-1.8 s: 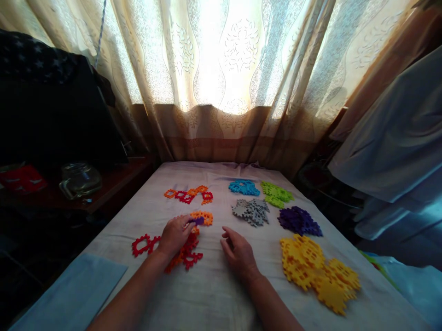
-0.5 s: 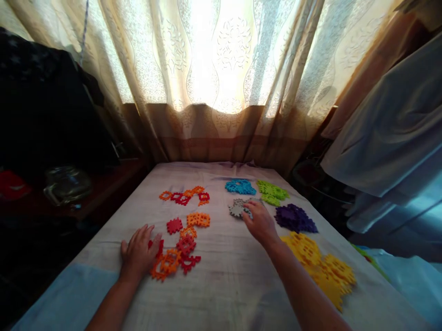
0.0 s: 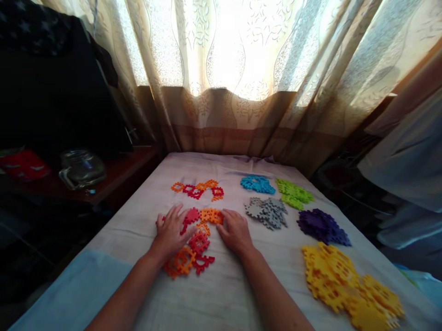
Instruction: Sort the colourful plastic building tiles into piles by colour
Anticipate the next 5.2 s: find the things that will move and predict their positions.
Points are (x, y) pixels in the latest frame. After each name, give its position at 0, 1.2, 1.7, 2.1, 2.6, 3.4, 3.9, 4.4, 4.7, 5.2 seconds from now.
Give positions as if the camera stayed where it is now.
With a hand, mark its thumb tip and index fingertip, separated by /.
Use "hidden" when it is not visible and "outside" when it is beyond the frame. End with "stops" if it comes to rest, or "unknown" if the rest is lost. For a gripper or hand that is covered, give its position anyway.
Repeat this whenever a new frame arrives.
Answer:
orange square frame tile: (175, 267) (175, 267) (175, 267) (175, 267) (175, 267) (175, 267) (175, 267) (169, 241) (172, 238) (239, 214)
orange square frame tile: (184, 259) (184, 259) (184, 259) (184, 259) (184, 259) (212, 214) (229, 211) hidden hidden hidden
orange window tile: (215, 217) (229, 212) stops
orange triangle tile: (203, 229) (203, 229) (208, 220) (227, 211) hidden hidden hidden hidden hidden hidden
left hand: (192, 229)/(190, 213) (193, 230)/(195, 223) (193, 230)/(194, 223) (192, 229)/(194, 223) (148, 211)/(150, 205) (151, 210)/(152, 206) stops
right hand: (220, 223)/(219, 211) (228, 217)/(231, 211) (210, 228)/(212, 225) (228, 215)/(230, 215) (224, 216)/(222, 213) (210, 221)/(212, 212) (228, 213)/(230, 208) (172, 259)/(170, 244) (180, 246)/(179, 242) (239, 217)/(237, 217)

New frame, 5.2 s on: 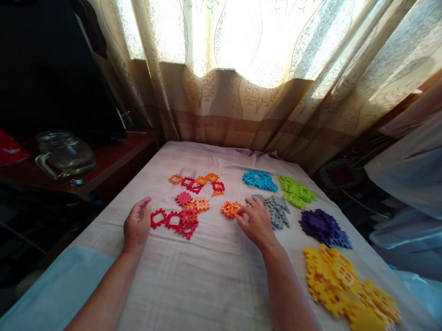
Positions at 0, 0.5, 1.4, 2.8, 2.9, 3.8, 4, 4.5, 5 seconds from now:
orange window tile: (201, 204) (201, 204) (199, 211) (230, 208) (230, 208) hidden hidden hidden hidden
orange square frame tile: (191, 208) (191, 208) (191, 208) (188, 215) (188, 216) (214, 210) (218, 210) (218, 214) (218, 214)
right hand: (240, 216)/(238, 216) (200, 228)/(197, 219) (201, 216)/(201, 214) (196, 219)/(195, 214) (188, 225)/(190, 221) (209, 214)/(212, 208) (216, 210)/(218, 207) (214, 195)/(214, 194) (215, 191)/(216, 192)

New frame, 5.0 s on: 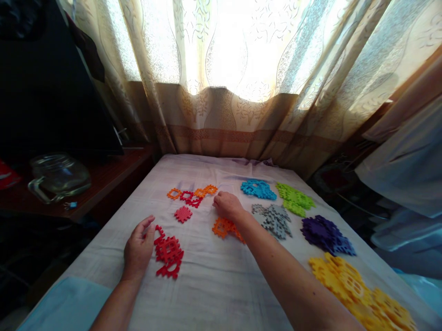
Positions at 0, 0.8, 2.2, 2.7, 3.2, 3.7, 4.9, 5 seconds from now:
orange square frame tile: (174, 194) (174, 194) (174, 194) (174, 194) (174, 194) (174, 194) (223, 230) (223, 232)
orange tile: (200, 193) (200, 193) (199, 194) (199, 194) (232, 203) hidden hidden hidden
left hand: (152, 226)/(153, 219) (152, 226)/(152, 220) (152, 226)/(153, 219) (151, 227)/(153, 220) (152, 226)/(153, 219) (158, 216)/(158, 211) (224, 241)/(223, 235) (226, 243)/(225, 235)
right hand: (215, 204)/(216, 205) (213, 194)/(212, 189) (204, 198)/(203, 196) (206, 196)/(203, 197) (232, 211)/(232, 209) (249, 258)/(240, 255) (256, 258)/(248, 256) (256, 258)/(248, 256)

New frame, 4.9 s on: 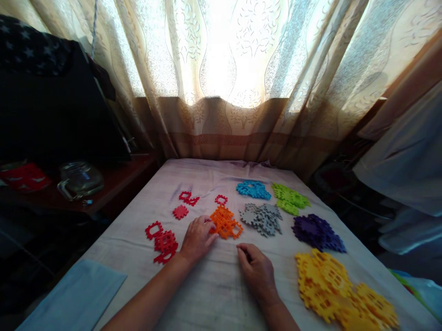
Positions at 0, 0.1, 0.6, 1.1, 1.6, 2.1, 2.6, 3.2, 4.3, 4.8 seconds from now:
red square frame tile: (221, 200) (221, 200) (221, 200) (206, 199) (185, 216) stops
red square frame tile: (185, 196) (185, 196) (185, 196) (179, 202) (172, 210) stops
red triangle tile: (164, 257) (164, 257) (164, 257) (164, 257) (164, 257) (166, 263) (224, 259) (255, 267) (261, 272) (261, 272)
red window tile: (166, 241) (166, 241) (166, 241) (166, 241) (166, 241) (166, 241) (166, 241) (165, 244) (246, 268) (245, 270)
left hand: (215, 236)/(215, 230) (217, 237)/(216, 230) (209, 203)/(213, 198) (204, 202)/(206, 200) (177, 219)/(182, 217) (137, 231)/(145, 226) (147, 232)/(151, 227) (165, 253)/(160, 240) (239, 284)/(237, 258) (162, 252)/(159, 251)
right hand: (241, 250)/(236, 249) (242, 250)/(236, 249) (241, 250)/(236, 250) (241, 249)/(235, 250) (241, 250)/(236, 249) (166, 274)/(175, 249) (222, 268)/(228, 260) (260, 272)/(258, 258) (272, 262)/(268, 248) (270, 263)/(266, 250)

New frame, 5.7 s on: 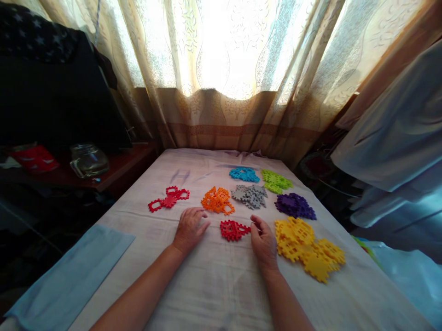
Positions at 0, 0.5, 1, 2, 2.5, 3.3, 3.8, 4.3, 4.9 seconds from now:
solid red square tile: (169, 201) (171, 201) (213, 220) (227, 228) (227, 228) hidden hidden hidden hidden
red square frame tile: (155, 205) (155, 205) (155, 205) (157, 205) (214, 222) (217, 231) (217, 231) hidden hidden
red square frame tile: (183, 194) (183, 194) (183, 194) (183, 194) (183, 194) (183, 193) (192, 202) (213, 227) (214, 229)
red triangle tile: hidden hidden hidden hidden hidden hidden (178, 199) (178, 199) (187, 206)
left hand: (206, 222)/(205, 218) (168, 206)/(167, 199) (210, 229)/(208, 216) (156, 211)/(155, 209) (212, 229)/(213, 228) (183, 201)/(186, 199) (191, 204)/(193, 205) (210, 227)/(210, 223) (185, 210)/(185, 211)

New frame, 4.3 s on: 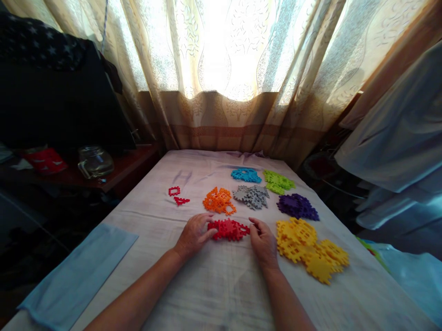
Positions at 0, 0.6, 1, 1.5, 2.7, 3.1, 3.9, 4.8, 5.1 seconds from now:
red triangle tile: (181, 200) (188, 206) (214, 226) hidden hidden hidden hidden hidden hidden
pile of yellow tiles: (309, 248) (309, 248) (309, 248) (309, 248) (309, 248) (309, 248) (246, 226) (207, 203) (206, 201)
pile of purple tiles: (297, 207) (297, 207) (297, 207) (297, 207) (297, 207) (297, 207) (297, 207) (290, 205) (249, 190)
pile of grey tiles: (251, 197) (251, 197) (251, 197) (251, 197) (251, 197) (251, 197) (251, 197) (251, 197) (233, 191)
left hand: (211, 228)/(212, 224) (187, 211)/(187, 211) (211, 230)/(210, 228) (173, 198)/(175, 194) (186, 223)/(188, 220) (189, 229)/(192, 227) (193, 227)/(192, 216) (225, 260)/(227, 227) (229, 238)/(227, 222)
right hand: (252, 225)/(248, 220) (252, 225)/(248, 220) (252, 225)/(248, 220) (252, 225)/(248, 220) (251, 229)/(245, 221) (321, 222)/(313, 214) (252, 211)/(251, 206) (296, 198)/(301, 198) (247, 192)/(251, 188)

